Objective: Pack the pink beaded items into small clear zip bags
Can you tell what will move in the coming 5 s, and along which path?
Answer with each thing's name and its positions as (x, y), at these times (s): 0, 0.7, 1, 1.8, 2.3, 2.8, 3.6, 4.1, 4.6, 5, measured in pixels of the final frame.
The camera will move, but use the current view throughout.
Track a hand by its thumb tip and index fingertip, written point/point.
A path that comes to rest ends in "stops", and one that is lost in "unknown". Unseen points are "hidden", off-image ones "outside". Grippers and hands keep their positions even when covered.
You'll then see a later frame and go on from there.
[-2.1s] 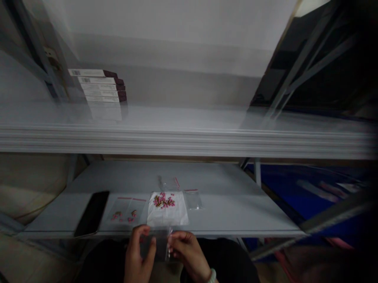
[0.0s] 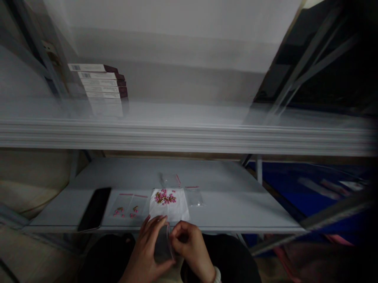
small clear zip bag with red strip: (163, 244) (160, 234) (161, 233) (159, 226) stops
left hand: (166, 258)/(166, 222) (162, 239)/(163, 218) (163, 237)/(162, 217) (165, 232)/(163, 212) (166, 227)/(163, 210) stops
right hand: (172, 238)/(172, 239) (168, 229)/(169, 226) (165, 228)/(162, 230) (180, 204)/(177, 203) (179, 200)/(176, 200) (176, 203)/(173, 203) (172, 205)/(171, 205) (177, 199)/(175, 199) (167, 213)/(165, 213) (171, 203)/(170, 204)

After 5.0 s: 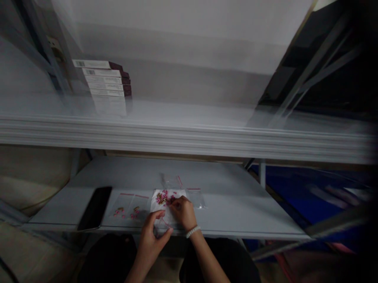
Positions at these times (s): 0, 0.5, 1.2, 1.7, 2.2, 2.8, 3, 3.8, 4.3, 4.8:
small clear zip bag with red strip: (161, 226) (161, 224) (159, 224) (157, 224) (159, 223) (158, 223) (158, 223) (162, 226) (169, 240) (172, 259)
left hand: (167, 227)/(164, 213) (167, 227)/(164, 212) (166, 224)/(162, 210) (164, 225)/(160, 212) (165, 223)/(162, 210) (165, 224)/(161, 211) (165, 224)/(161, 211) (167, 226)/(161, 209) (162, 230)/(162, 234) (168, 248)/(171, 237)
right hand: (173, 205)/(172, 205) (173, 204)/(171, 204) (166, 209)/(164, 210) (166, 204)/(163, 203) (165, 212)/(163, 212) (180, 198)/(177, 198) (179, 198)/(177, 197) (171, 226)/(169, 225) (181, 230)/(183, 226) (185, 243)/(190, 248)

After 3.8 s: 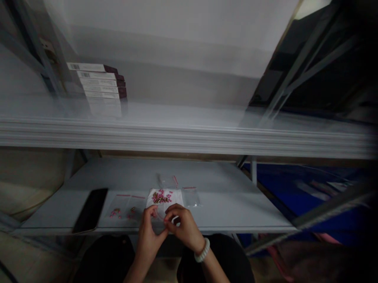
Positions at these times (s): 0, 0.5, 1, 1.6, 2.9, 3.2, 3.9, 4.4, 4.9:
small clear zip bag with red strip: (158, 224) (165, 236) (167, 254) outside (119, 204) stops
small clear zip bag with red strip: hidden hidden hidden hidden hidden hidden (193, 196) (170, 208) (159, 214)
left hand: (164, 224)/(158, 208) (158, 228)/(158, 232) (163, 244)/(167, 234) (153, 278)/outside (119, 190)/(122, 189) (118, 193)/(121, 190) (182, 216)/(184, 213) (165, 203)/(165, 203) (155, 211)/(152, 204)
right hand: (167, 224)/(165, 222) (177, 226)/(178, 223) (180, 239)/(185, 243) outside (130, 194)/(126, 194) (145, 189)/(142, 189) (195, 196)/(193, 197) (177, 203)/(175, 199) (168, 215)/(168, 216)

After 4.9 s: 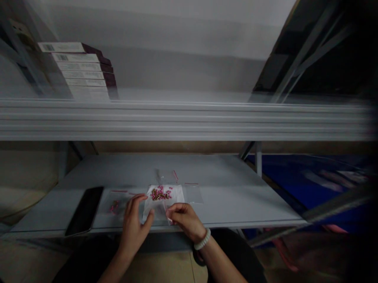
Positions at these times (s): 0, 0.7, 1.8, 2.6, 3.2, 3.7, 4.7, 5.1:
left hand: (152, 209)/(149, 202) (161, 219)/(160, 229) (164, 224)/(161, 203) (161, 215)/(159, 201) (161, 209)/(158, 197) stops
right hand: (166, 213)/(167, 214) (161, 222)/(163, 223) (168, 215)/(169, 215) (173, 196)/(170, 197) (168, 193)/(167, 194) (173, 194)/(169, 195) (179, 187)/(176, 188) (169, 189)/(168, 190)

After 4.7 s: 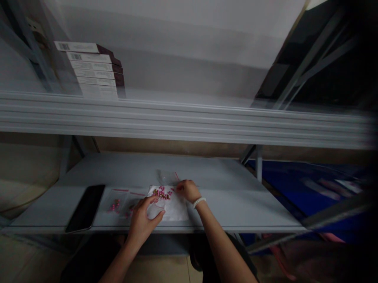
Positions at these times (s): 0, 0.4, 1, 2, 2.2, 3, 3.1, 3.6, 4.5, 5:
left hand: (161, 209)/(159, 198) (162, 210)/(160, 200) (161, 209)/(158, 199) (161, 207)/(158, 197) (162, 207)/(159, 197) (162, 206)/(158, 196) (162, 206)/(158, 196) (160, 206)/(157, 196) (160, 207)/(158, 197) (155, 206)/(155, 208)
right hand: (180, 189)/(178, 189) (172, 190)/(171, 191) (173, 199)/(169, 199) (167, 195)/(165, 196) (165, 195)/(164, 195) (169, 191)/(167, 191) (166, 194)/(164, 194) (174, 190)/(172, 191) (160, 206)/(161, 204) (167, 205)/(169, 201)

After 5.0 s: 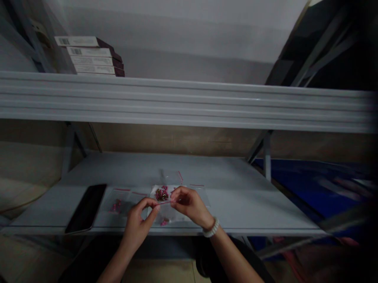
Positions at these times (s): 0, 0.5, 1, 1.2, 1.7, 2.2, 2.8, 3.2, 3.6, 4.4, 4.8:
small clear zip bag with red strip: (165, 213) (157, 214) (154, 219) (149, 215) (133, 208) (135, 202) stops
small clear zip bag with red strip: (200, 194) (200, 194) (200, 194) (200, 194) (200, 194) (200, 194) (200, 194) (200, 195) (201, 203) (167, 199) (164, 204)
left hand: (158, 206)/(158, 208) (145, 203)/(147, 197) (147, 205)/(150, 209) (143, 201)/(145, 207) (129, 193)/(131, 187) (131, 189)/(137, 186) (158, 190)/(163, 188) (201, 207)/(202, 209) (192, 206)/(195, 206) (168, 207)/(166, 209) (166, 204)/(164, 211)
right hand: (170, 204)/(173, 200) (165, 202)/(176, 202) (156, 207)/(165, 209) (155, 205)/(166, 207) (143, 195)/(150, 195) (149, 194)/(145, 189) (202, 187)/(196, 183) (204, 193)/(199, 188) (202, 199)/(199, 194) (168, 207)/(169, 206) (162, 210)/(166, 211)

